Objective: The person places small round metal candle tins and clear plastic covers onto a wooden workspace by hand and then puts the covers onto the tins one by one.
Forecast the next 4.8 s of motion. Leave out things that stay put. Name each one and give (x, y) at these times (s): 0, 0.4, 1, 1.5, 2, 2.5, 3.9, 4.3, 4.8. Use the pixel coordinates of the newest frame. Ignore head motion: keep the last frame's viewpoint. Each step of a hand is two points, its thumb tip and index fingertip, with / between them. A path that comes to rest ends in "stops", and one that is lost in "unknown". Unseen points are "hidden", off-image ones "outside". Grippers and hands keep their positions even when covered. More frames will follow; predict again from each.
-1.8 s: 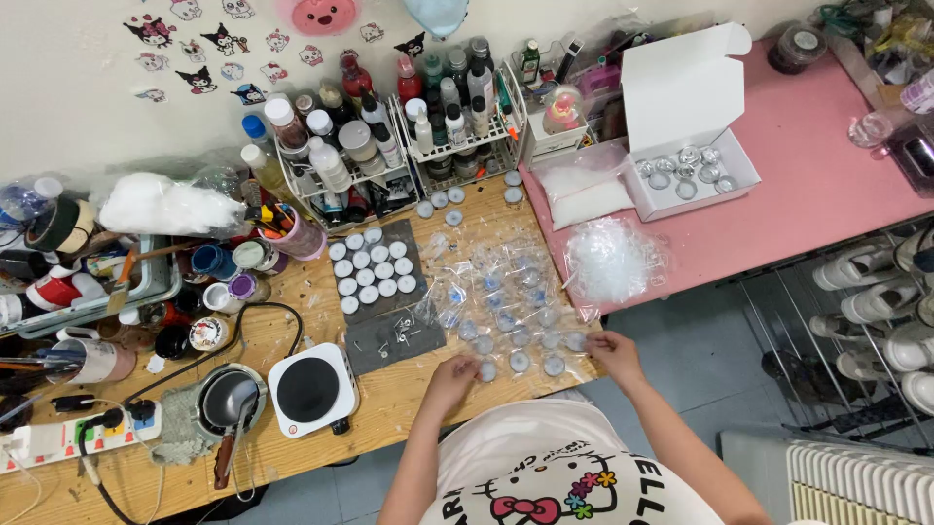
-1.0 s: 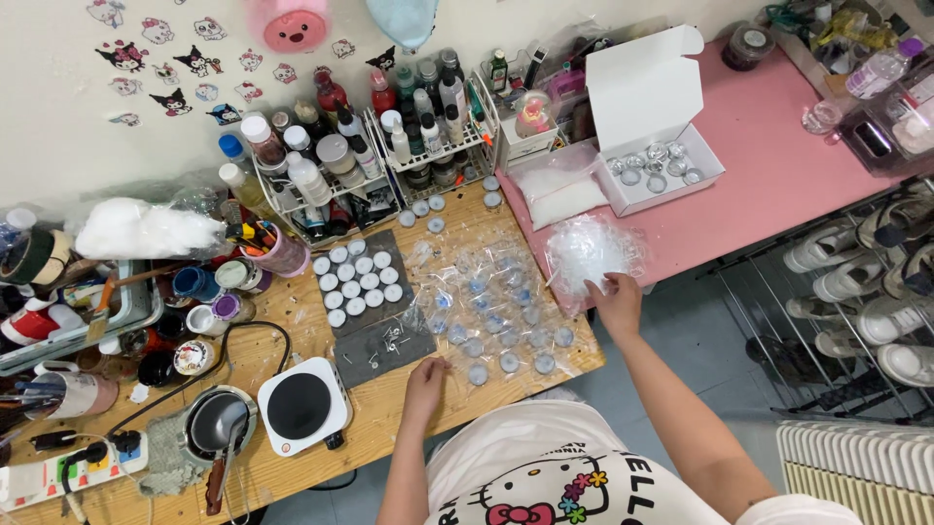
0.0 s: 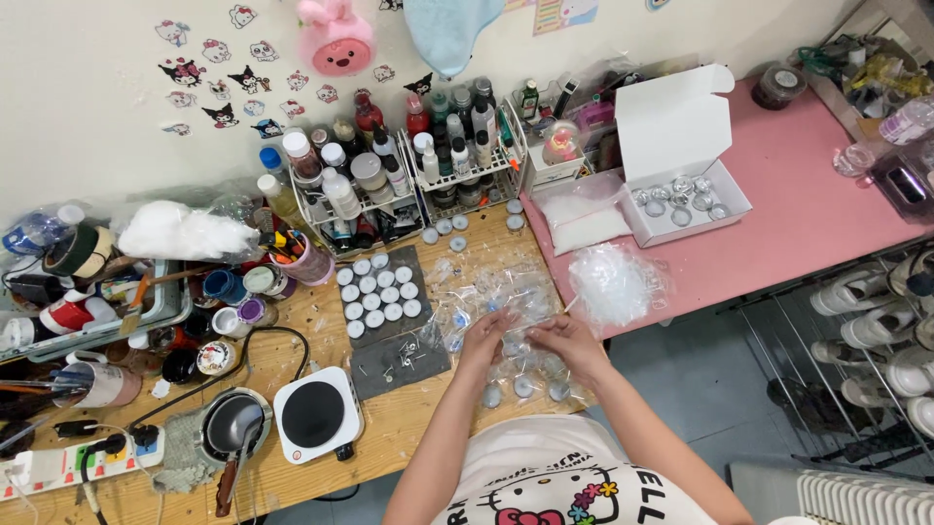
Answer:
small round metal candle tin: (515, 222) (515, 222) (515, 222) (515, 222) (515, 222) (515, 222) (489, 228) (449, 278) (482, 306)
small clear plastic bag: (522, 327) (505, 332) (500, 334) (499, 349) (492, 332) (471, 317) (461, 311) (465, 311) (485, 324)
left hand: (505, 322)/(509, 315) (504, 328)/(500, 329) (490, 329)/(491, 325) (497, 349)/(497, 339) (484, 332)/(483, 321) (467, 336)/(464, 314) (456, 315)/(451, 311) (455, 326)/(455, 322) (461, 339)/(471, 332)
right hand: (537, 334)/(534, 331) (522, 324)/(514, 314) (516, 321)/(512, 322) (514, 330)/(505, 334) (500, 329)/(488, 317) (481, 308)/(463, 301) (485, 238)/(498, 224) (464, 297)/(452, 271) (495, 321)/(480, 300)

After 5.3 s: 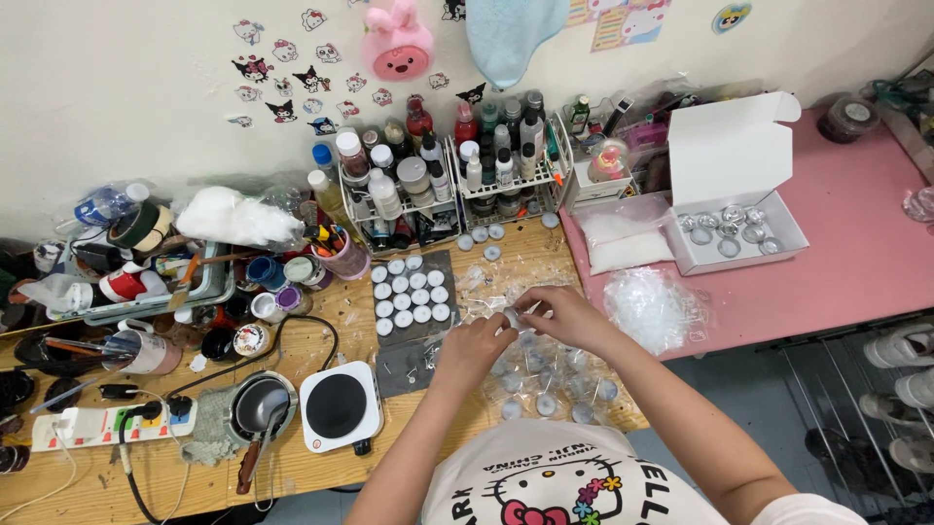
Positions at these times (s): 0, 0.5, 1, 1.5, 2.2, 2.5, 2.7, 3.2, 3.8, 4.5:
small round metal candle tin: (514, 316) (525, 326) (530, 333) (534, 338) (527, 348) (524, 346) (525, 343) (525, 346) (522, 353) (526, 365)
small clear plastic bag: (517, 330) (517, 322) (522, 324) (527, 329) (526, 339) (521, 338) (523, 335) (523, 336) (519, 341) (524, 358)
left hand: (498, 343)/(508, 336) (514, 326)/(503, 301) (506, 313)/(501, 311) (530, 345)/(512, 308) (524, 345)/(515, 337) (518, 338)/(508, 327) (518, 336)/(508, 327) (512, 332)/(503, 314) (503, 325)/(495, 310) (515, 343)/(521, 333)
right hand: (526, 319)/(516, 308) (539, 319)/(521, 313) (542, 314)/(532, 306) (537, 319)/(539, 313) (539, 325)/(532, 321) (547, 323)/(533, 320) (550, 326)/(540, 320) (552, 325)/(543, 323) (543, 336)/(537, 328) (527, 359)/(523, 350)

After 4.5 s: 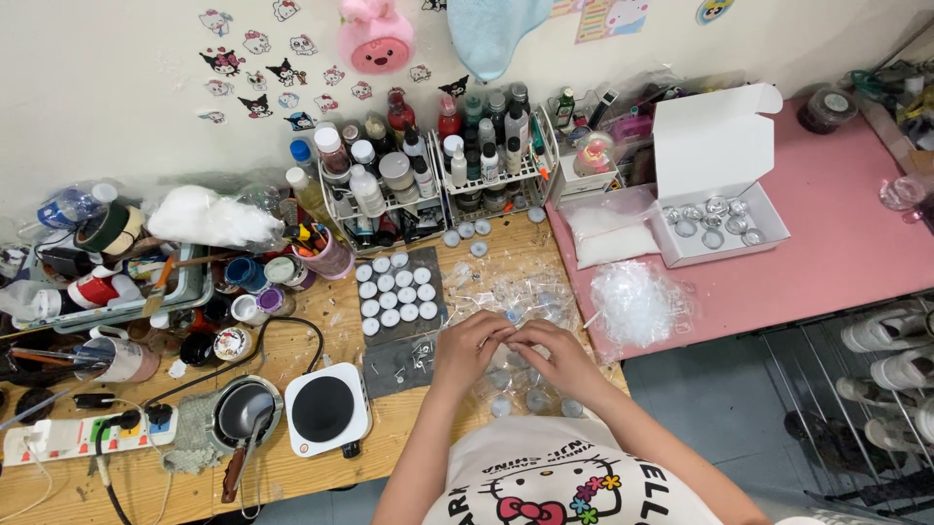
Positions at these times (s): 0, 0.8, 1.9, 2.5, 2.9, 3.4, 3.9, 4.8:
small clear plastic bag: (514, 350) (518, 346) (519, 345) (520, 344) (518, 343) (522, 344) (522, 344) (529, 338)
left hand: (504, 335)/(510, 325) (517, 331)/(515, 319) (515, 325)/(514, 319) (509, 318)/(509, 317) (486, 307)/(491, 308) (516, 328)/(513, 316) (507, 316)/(504, 315) (462, 310)/(467, 311)
right hand: (517, 350)/(512, 342) (527, 335)/(520, 326) (524, 336)/(518, 326) (522, 334)/(518, 326) (526, 337)/(525, 329) (526, 337)/(521, 326) (525, 336)/(522, 325) (551, 317)/(550, 308)

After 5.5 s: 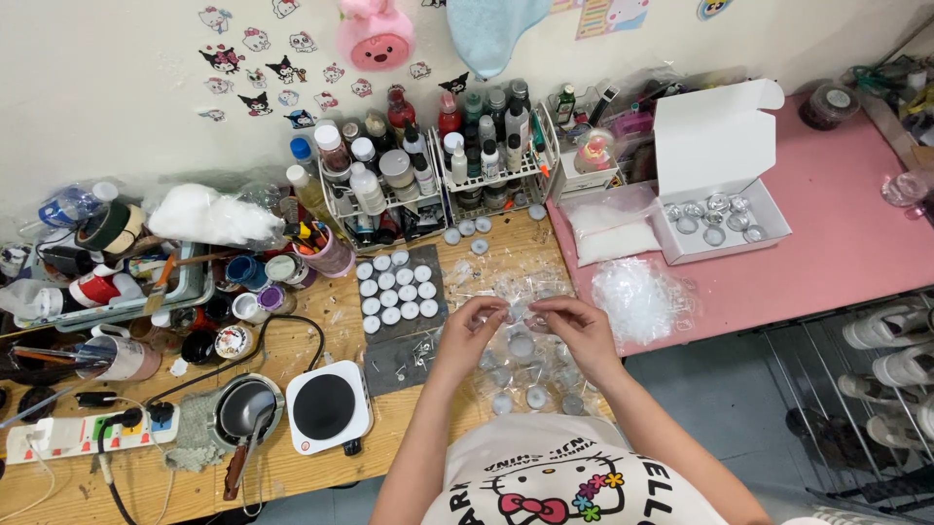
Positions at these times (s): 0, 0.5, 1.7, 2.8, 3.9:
small round metal candle tin: (521, 346) (515, 344) (516, 334) (509, 373) (504, 370)
small clear plastic bag: (520, 330) (516, 328) (516, 329) (509, 373) (504, 370)
left hand: (503, 315)/(504, 307) (503, 323)/(506, 311) (510, 328)/(509, 311) (498, 379)/(498, 370) (460, 361)/(444, 353)
right hand: (549, 315)/(537, 305) (553, 318)/(540, 314) (538, 326)/(532, 315) (523, 371)/(518, 363) (534, 392)/(526, 385)

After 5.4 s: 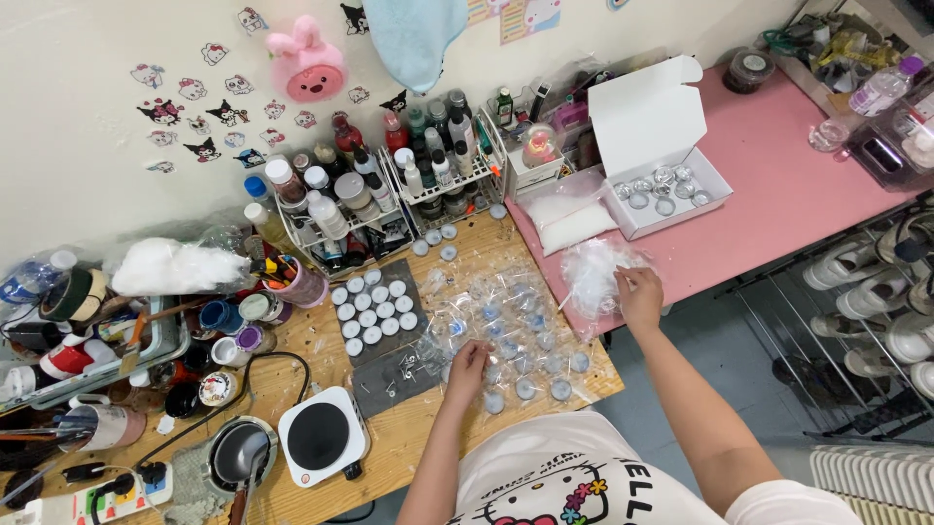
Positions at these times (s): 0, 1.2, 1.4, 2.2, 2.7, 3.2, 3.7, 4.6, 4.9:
small clear plastic bag: (606, 273) (567, 291) (537, 301) (484, 343) (476, 351) (469, 359) (466, 368) (459, 360) (455, 354)
left hand: (486, 346)/(492, 351) (552, 287)/(558, 278) (521, 302)/(527, 293) (473, 345)/(473, 342) (464, 343)/(473, 342) (458, 344)/(464, 338) (451, 353)/(462, 352) (451, 356)/(452, 340) (445, 349)/(448, 343)
right hand: (618, 275)/(618, 266) (591, 297)/(586, 296) (565, 304)/(563, 300) (496, 329)/(493, 329) (492, 357)/(483, 346) (469, 358)/(475, 350) (472, 366)/(471, 351) (465, 363)/(467, 356) (463, 358)/(464, 350)

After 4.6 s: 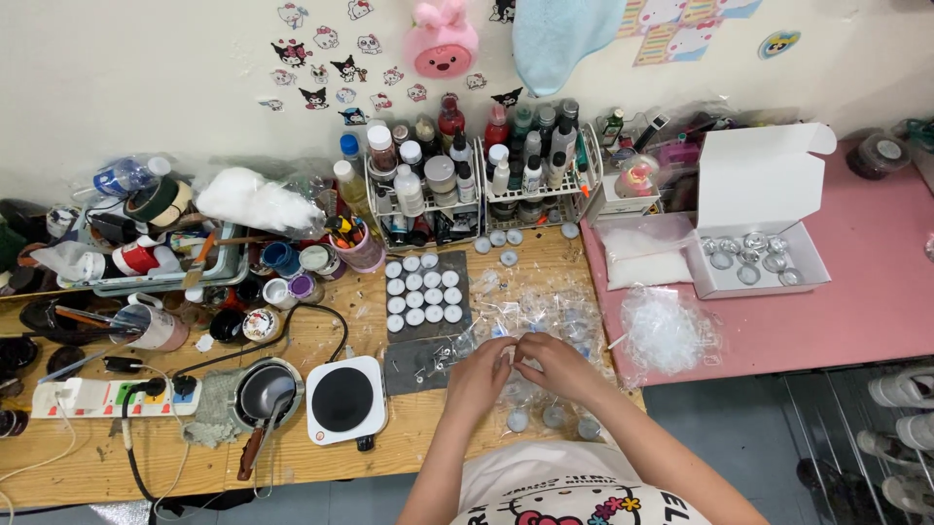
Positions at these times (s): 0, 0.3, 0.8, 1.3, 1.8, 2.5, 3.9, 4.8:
small round metal candle tin: (569, 230) (569, 230) (569, 230) (572, 226) (561, 244) (529, 302) (538, 341) (542, 359)
small clear plastic bag: (514, 365) (510, 357) (492, 333) (490, 316) (499, 313) (519, 325) (534, 354) (540, 359)
left hand: (508, 359)/(512, 343) (502, 350)/(506, 344) (490, 326)/(486, 322) (483, 302)/(484, 317) (497, 309)/(489, 317) (525, 332)/(516, 311) (537, 360)/(523, 328) (538, 354)/(532, 349)
right hand: (518, 369)/(521, 362) (517, 363)/(520, 356) (557, 255)/(573, 240) (564, 241)/(585, 218) (555, 252)/(565, 235) (539, 319)/(523, 288) (551, 345)/(533, 329) (556, 366)/(534, 346)

